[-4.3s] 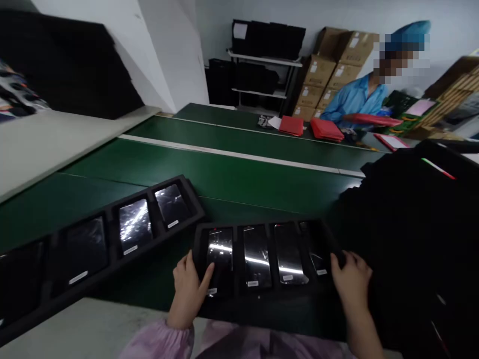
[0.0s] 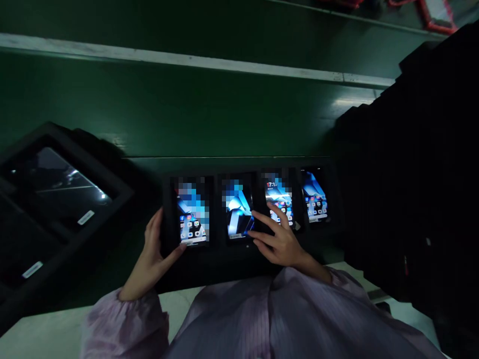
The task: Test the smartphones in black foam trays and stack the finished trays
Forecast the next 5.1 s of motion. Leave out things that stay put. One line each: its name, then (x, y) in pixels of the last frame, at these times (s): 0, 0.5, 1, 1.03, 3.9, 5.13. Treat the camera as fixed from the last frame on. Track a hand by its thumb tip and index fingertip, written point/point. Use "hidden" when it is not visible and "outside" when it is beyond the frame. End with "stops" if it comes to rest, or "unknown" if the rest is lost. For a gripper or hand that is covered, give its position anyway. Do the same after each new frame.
left hand: (183, 239)/(160, 205) (189, 245)/(159, 209) (195, 231)/(160, 204) (195, 231)/(160, 203) unknown
right hand: (255, 238)/(244, 235) (250, 232)/(241, 226) (252, 231)/(242, 224) (250, 231)/(241, 223) (324, 221)/(314, 219) (311, 211)/(302, 204)

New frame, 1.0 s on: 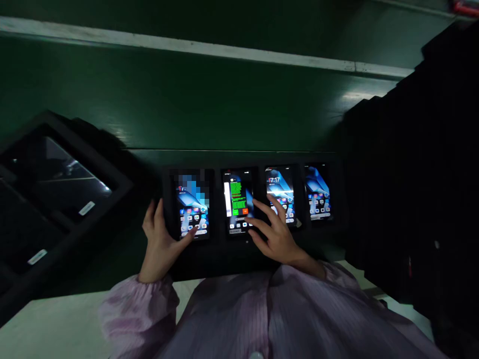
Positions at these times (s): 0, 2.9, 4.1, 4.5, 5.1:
right hand: (251, 227)/(242, 219) (326, 219)/(317, 217) (313, 209)/(305, 201) (291, 192)/(286, 181) (279, 196)/(269, 187)

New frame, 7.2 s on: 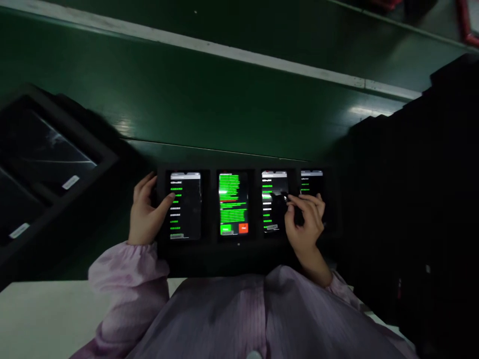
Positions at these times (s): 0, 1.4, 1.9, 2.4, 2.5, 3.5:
right hand: (291, 206)/(282, 196) (338, 223)/(337, 210) (307, 236)/(302, 227) (244, 248)/(242, 229) (229, 254)/(226, 234) (246, 237)/(240, 233)

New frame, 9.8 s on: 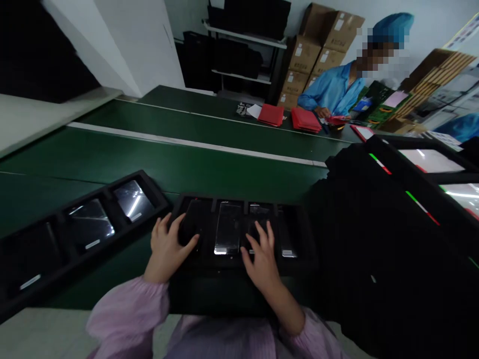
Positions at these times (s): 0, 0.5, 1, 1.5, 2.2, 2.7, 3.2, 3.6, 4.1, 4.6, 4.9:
left hand: (195, 229)/(183, 215) (197, 224)/(177, 207) (201, 219)/(177, 205) (198, 216)/(174, 204) (175, 226)/(163, 214) unknown
right hand: (243, 245)/(242, 235) (220, 238)/(229, 219) (262, 235)/(265, 227) (283, 232)/(289, 226) (285, 230)/(292, 227) (299, 249)/(292, 246) (278, 238)/(273, 231) (236, 241)/(234, 229) (270, 236)/(261, 229) (293, 239)/(293, 230) (272, 252)/(271, 258)

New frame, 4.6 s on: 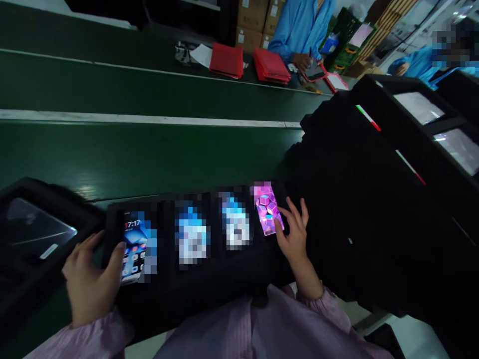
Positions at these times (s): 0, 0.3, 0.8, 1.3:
left hand: (120, 238)/(103, 224) (113, 236)/(106, 229) (123, 274)/(101, 248) (135, 260)/(101, 238)
right hand: (275, 218)/(274, 209) (254, 240)/(253, 247) (195, 268)/(195, 263) (249, 251)/(251, 263)

